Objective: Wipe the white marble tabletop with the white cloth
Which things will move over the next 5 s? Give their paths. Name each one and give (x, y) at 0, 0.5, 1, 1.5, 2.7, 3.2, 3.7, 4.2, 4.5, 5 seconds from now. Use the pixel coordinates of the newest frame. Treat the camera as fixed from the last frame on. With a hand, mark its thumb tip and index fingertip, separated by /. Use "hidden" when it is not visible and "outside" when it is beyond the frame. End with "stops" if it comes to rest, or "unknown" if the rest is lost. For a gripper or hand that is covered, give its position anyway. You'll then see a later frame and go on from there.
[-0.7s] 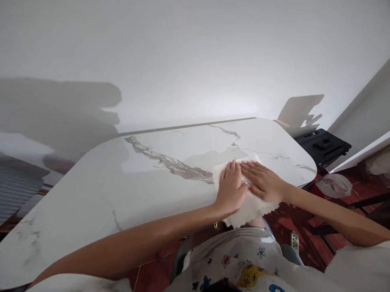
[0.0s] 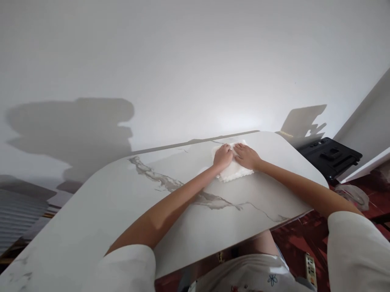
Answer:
white cloth with scalloped edges: (233, 161) (241, 144) (250, 167) (288, 194) (256, 139) (226, 146) (214, 153) (153, 174) (121, 172) (47, 238)
left hand: (229, 151)/(234, 152) (241, 136)/(241, 134) (249, 158)/(248, 150) (288, 185)/(281, 169) (255, 133)/(257, 131) (222, 140)/(224, 136) (209, 149)/(213, 141) (148, 165)/(157, 154) (114, 166)/(124, 156) (38, 231)/(64, 206)
right hand: (235, 155)/(233, 147) (243, 139)/(241, 134) (253, 161)/(250, 152) (292, 188)/(283, 173) (259, 135)/(256, 131) unknown

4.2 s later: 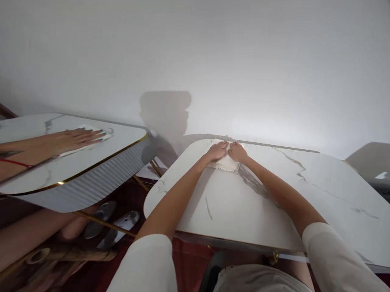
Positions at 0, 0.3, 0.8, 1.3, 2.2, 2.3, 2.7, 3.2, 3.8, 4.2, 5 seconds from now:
white cloth with scalloped edges: (224, 157) (206, 148) (172, 172) (155, 210) (205, 145) (213, 145) (213, 157) (177, 207) (214, 177) (217, 153) (229, 162)
left hand: (225, 149)/(230, 143) (206, 142)/(210, 137) (171, 166)/(180, 157) (157, 188)/(166, 177) (208, 137)/(214, 135) (213, 137)/(219, 135) (213, 147)/(219, 144) (179, 195)/(188, 181) (216, 166)/(220, 161) (218, 144)/(221, 142) (231, 153)/(234, 149)
right hand: (230, 149)/(230, 146) (209, 143)/(210, 137) (171, 167)/(177, 155) (158, 195)/(164, 177) (208, 141)/(211, 134) (213, 140)/(216, 134) (213, 153)/(217, 144) (183, 201)/(187, 182) (218, 171)/(217, 160) (218, 149)/(218, 141) (230, 159)/(233, 149)

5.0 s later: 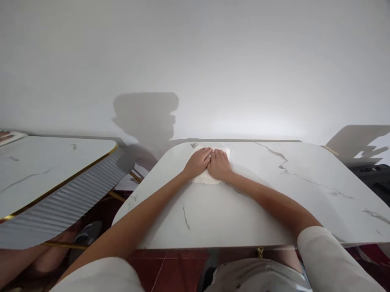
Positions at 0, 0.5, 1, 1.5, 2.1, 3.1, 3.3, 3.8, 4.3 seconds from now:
white cloth with scalloped edges: (210, 165) (183, 219) (214, 179) (210, 150) (222, 158) (222, 194) (223, 172) (225, 148) (236, 158)
left hand: (209, 156)/(214, 151) (184, 203)/(191, 187) (214, 169)/(216, 163) (212, 142)/(214, 140) (224, 151)/(227, 147) (222, 182)/(223, 171) (224, 162)/(226, 156) (226, 141)/(229, 139) (237, 150)/(239, 146)
right hand: (209, 162)/(213, 151) (185, 214)/(188, 190) (215, 175)/(213, 163) (212, 146)/(211, 140) (224, 155)/(225, 146) (224, 190)/(220, 174) (224, 168)/(223, 156) (226, 144)/(226, 138) (237, 154)/(238, 146)

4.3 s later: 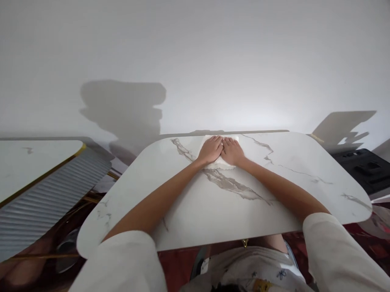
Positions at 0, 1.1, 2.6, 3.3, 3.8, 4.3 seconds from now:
white cloth with scalloped edges: (221, 152) (240, 169) (235, 171) (266, 184) (234, 149) (247, 139)
left hand: (221, 144)/(224, 139) (235, 157)/(236, 147) (234, 161)/(237, 152) (262, 171)/(264, 161) (233, 139)/(238, 138) (246, 131)/(248, 134)
right hand: (222, 149)/(223, 140) (239, 162)/(236, 158) (237, 167)/(236, 154) (266, 178)/(261, 165) (234, 144)/(234, 138) (248, 135)/(245, 133)

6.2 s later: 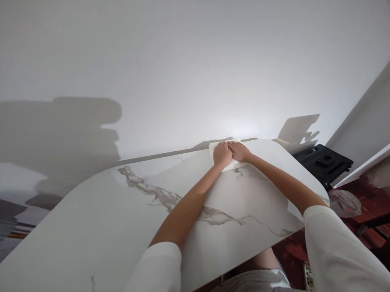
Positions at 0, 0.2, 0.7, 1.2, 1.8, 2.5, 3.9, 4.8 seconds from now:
white cloth with scalloped edges: (228, 155) (236, 150) (249, 164) (276, 219) (272, 166) (267, 145) (208, 254) (46, 231)
left hand: (227, 148)/(230, 148) (235, 145)/(238, 145) (249, 158)/(251, 156) (277, 209)/(270, 185) (270, 156)/(269, 150) (268, 140)/(267, 138) (203, 245)/(213, 215) (34, 216)/(64, 201)
right hand: (229, 152)/(224, 147) (236, 148)/(232, 143) (250, 161)/(245, 153) (278, 211)/(268, 191) (271, 160)/(264, 153) (269, 142)/(262, 137) (205, 250)/(202, 219) (35, 228)/(53, 204)

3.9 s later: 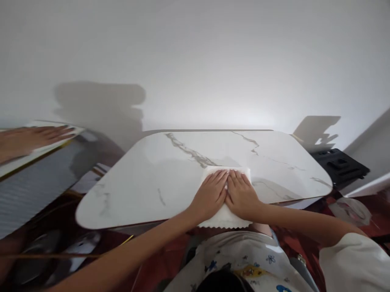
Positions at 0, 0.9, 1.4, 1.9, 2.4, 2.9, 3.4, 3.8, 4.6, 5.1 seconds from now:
white cloth with scalloped edges: (226, 195) (126, 161) (169, 138) (159, 157) (120, 206) (169, 180) (174, 145) (186, 138) (163, 176) (179, 198)
left hand: (224, 187)/(231, 173) (122, 149)/(135, 146) (164, 129)/(172, 129) (157, 146)/(166, 140) (120, 191)/(134, 178) (168, 167)/(175, 160) (173, 135)/(180, 133) (186, 129)/(191, 129) (162, 164)/(171, 156) (177, 182)/(185, 171)
right hand: (225, 192)/(224, 173) (123, 156)/(130, 145) (165, 135)/(168, 130) (154, 153)/(162, 141) (116, 204)/(128, 179) (169, 177)/(169, 162) (173, 141)/(174, 134) (185, 134)/(187, 128) (159, 175)/(165, 157) (177, 195)/(178, 173)

